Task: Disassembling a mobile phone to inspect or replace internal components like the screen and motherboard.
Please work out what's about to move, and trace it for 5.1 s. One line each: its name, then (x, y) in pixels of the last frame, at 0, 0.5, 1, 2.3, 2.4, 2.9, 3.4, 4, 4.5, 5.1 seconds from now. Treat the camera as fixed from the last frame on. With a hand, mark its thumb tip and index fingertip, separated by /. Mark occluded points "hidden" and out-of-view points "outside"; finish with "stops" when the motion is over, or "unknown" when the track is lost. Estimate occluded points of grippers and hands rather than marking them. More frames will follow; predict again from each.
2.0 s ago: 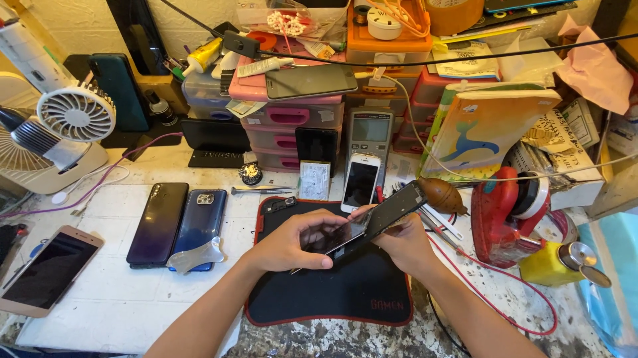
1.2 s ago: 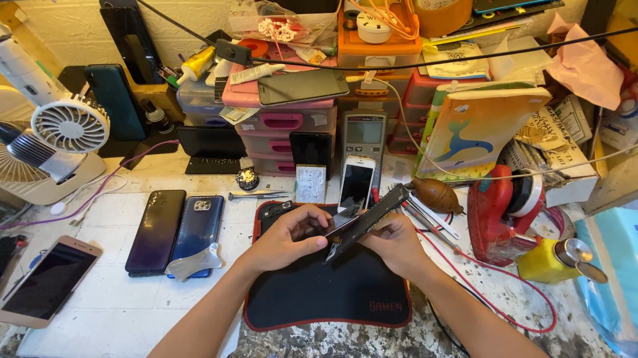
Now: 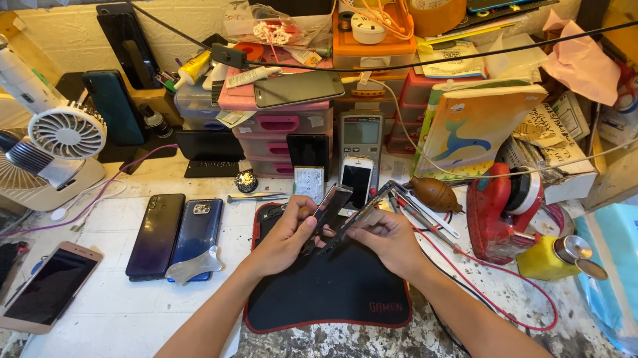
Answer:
black phone screen panel: (326, 215) (324, 214) (329, 214) (329, 210) (328, 211) (330, 211) (331, 208) (332, 203) (337, 202) (337, 201)
left hand: (312, 218)/(318, 212) (323, 236)/(329, 223) (322, 232)/(330, 232) (321, 234)/(330, 235) (321, 235)/(330, 234) (322, 233)/(330, 235) (318, 235)/(331, 231) (302, 242)/(335, 210) (308, 246)/(340, 207) (325, 244)/(340, 209)
right hand: (351, 234)/(354, 227) (351, 234)/(353, 226) (351, 234)/(352, 225) (348, 235)/(350, 226) (346, 235)/(349, 228) (346, 233)/(347, 227) (341, 237)/(344, 234) (342, 235)/(344, 232) (338, 236)/(340, 229) (344, 232)/(345, 228)

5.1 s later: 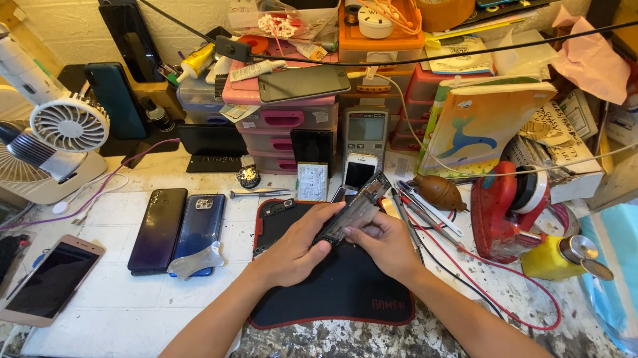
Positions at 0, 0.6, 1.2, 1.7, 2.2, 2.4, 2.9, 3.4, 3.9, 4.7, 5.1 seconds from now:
phone chassis with exposed motherboard: (354, 211) (343, 209) (347, 210) (346, 220) (340, 229) (338, 230) (338, 230) (339, 231) (337, 228) (334, 229) (330, 226)
black phone screen panel: (342, 198) (324, 194) (325, 192) (325, 203) (330, 214) (337, 215) (339, 213) (338, 213) hidden hidden hidden
left hand: (329, 242)/(344, 206) (319, 219)/(330, 229) (324, 221)/(330, 226) (329, 227)/(329, 227) (321, 215)/(332, 190) (326, 223)/(344, 207) (326, 222)/(344, 201) (328, 218)/(344, 200) (328, 222)/(344, 199) (325, 219)/(341, 195) (317, 214)/(335, 192)
right hand: (347, 230)/(348, 225) (348, 226)/(364, 198) (346, 230)/(348, 231) (352, 221)/(350, 217) (351, 225)/(349, 223) (350, 227)/(347, 226) (351, 222)/(349, 222) (351, 223)/(348, 225) (354, 221)/(353, 223) (356, 219)/(353, 222) (356, 220)/(355, 212)

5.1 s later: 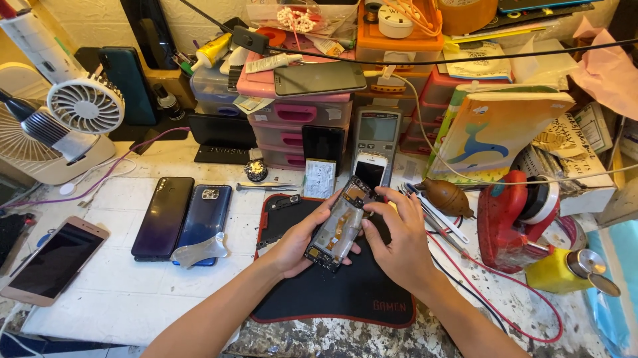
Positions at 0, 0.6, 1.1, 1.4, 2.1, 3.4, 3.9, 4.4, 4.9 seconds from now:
phone chassis with exposed motherboard: (340, 225) (325, 206) (329, 205) (332, 200) (333, 206) (335, 216) (335, 236) (336, 230) (339, 231)
black phone screen panel: hidden hidden hidden (327, 200) (328, 204) (333, 216) hidden hidden hidden
left hand: (328, 212)/(346, 191) (304, 193)/(343, 189) (316, 204)/(320, 177) (320, 204)/(309, 171) (315, 199)/(326, 194) (340, 230)/(329, 187) (325, 211)/(348, 218) (316, 204)/(342, 204) (344, 244)/(326, 186)
right hand: (367, 220)/(367, 213) (325, 255)/(323, 241) (324, 254)/(336, 243) (345, 238)/(349, 236) (359, 233)/(366, 248) (333, 255)/(342, 233) (340, 252)/(357, 212) (345, 246)/(347, 238) (350, 239)/(353, 237)

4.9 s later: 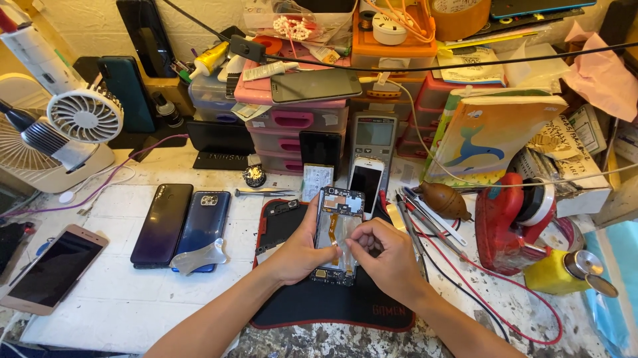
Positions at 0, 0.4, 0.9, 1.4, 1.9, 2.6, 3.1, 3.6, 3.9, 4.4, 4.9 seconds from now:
left hand: (343, 248)/(324, 191) (339, 240)/(322, 194) (333, 227)/(332, 201) (326, 220)/(333, 194) (325, 220)/(335, 202) (328, 220)/(338, 204) (327, 220)/(337, 204) (338, 247)/(338, 196) (331, 227)/(338, 202) (328, 221)/(334, 210) (328, 216)/(336, 201)
right hand: (348, 243)/(351, 241) (349, 243)/(352, 242) (346, 247)/(348, 245) (346, 250)/(347, 252) (344, 254)/(345, 254) (344, 255)/(344, 255) (343, 256)/(342, 256) (352, 243)/(353, 240) (346, 250)/(348, 247) (342, 257)/(341, 253) (345, 247)/(345, 240)

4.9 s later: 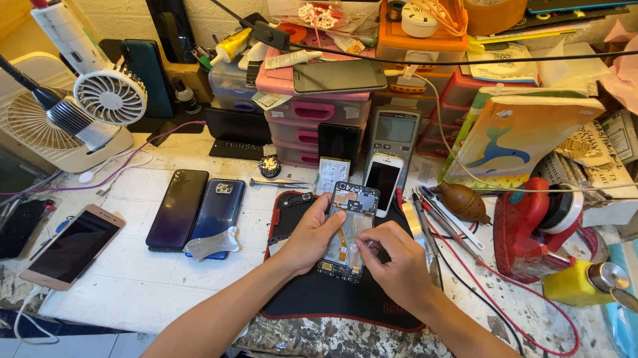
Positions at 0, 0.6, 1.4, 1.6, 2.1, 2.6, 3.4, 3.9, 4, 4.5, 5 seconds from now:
phone chassis with exposed motherboard: (348, 232) (351, 227) (346, 222) (345, 225) (347, 229) (358, 240) (349, 229) (351, 231) (351, 231) (349, 227) (348, 222)
left hand: (344, 211)/(352, 197) (351, 227)/(351, 190) (343, 212)/(344, 198) (340, 209)/(341, 195) (342, 212)/(346, 194) (354, 238)/(359, 212) (341, 218)/(336, 183) (338, 212)/(344, 186) (336, 211)/(343, 186) (341, 215)/(341, 182) (345, 237)/(331, 179)
right hand: (360, 244)/(360, 238) (361, 243)/(368, 222) (365, 246)/(361, 228) (365, 244)/(360, 234) (350, 245)/(340, 225) (355, 241)/(340, 227) (352, 242)/(379, 194) (339, 252)/(368, 197) (340, 254)/(366, 199) (354, 248)/(387, 194) (351, 245)/(362, 203)

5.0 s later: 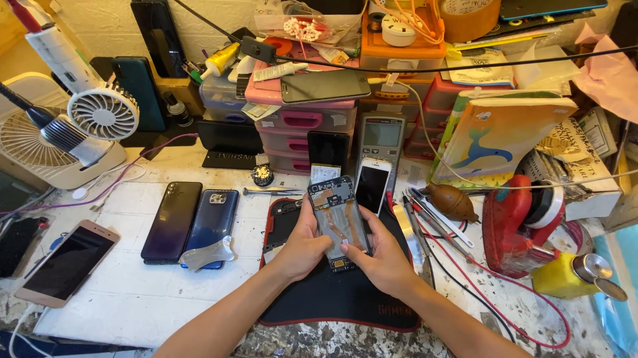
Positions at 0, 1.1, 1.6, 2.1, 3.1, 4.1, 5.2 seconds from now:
phone chassis with exposed motherboard: (339, 225) (353, 221) (343, 211) (349, 215) (359, 222) (272, 161) (256, 153)
left hand: (336, 239)/(321, 183) (347, 240)/(348, 199) (326, 229)/(337, 199) (326, 228)/(339, 207) (332, 239)/(347, 218) (249, 183)/(256, 161) (228, 176)/(231, 162)
right hand: (342, 246)/(352, 205) (375, 220)/(372, 211) (368, 229)/(359, 217) (344, 267)/(361, 268) (338, 273)/(352, 274) (275, 190)/(278, 196) (287, 195)/(283, 199)

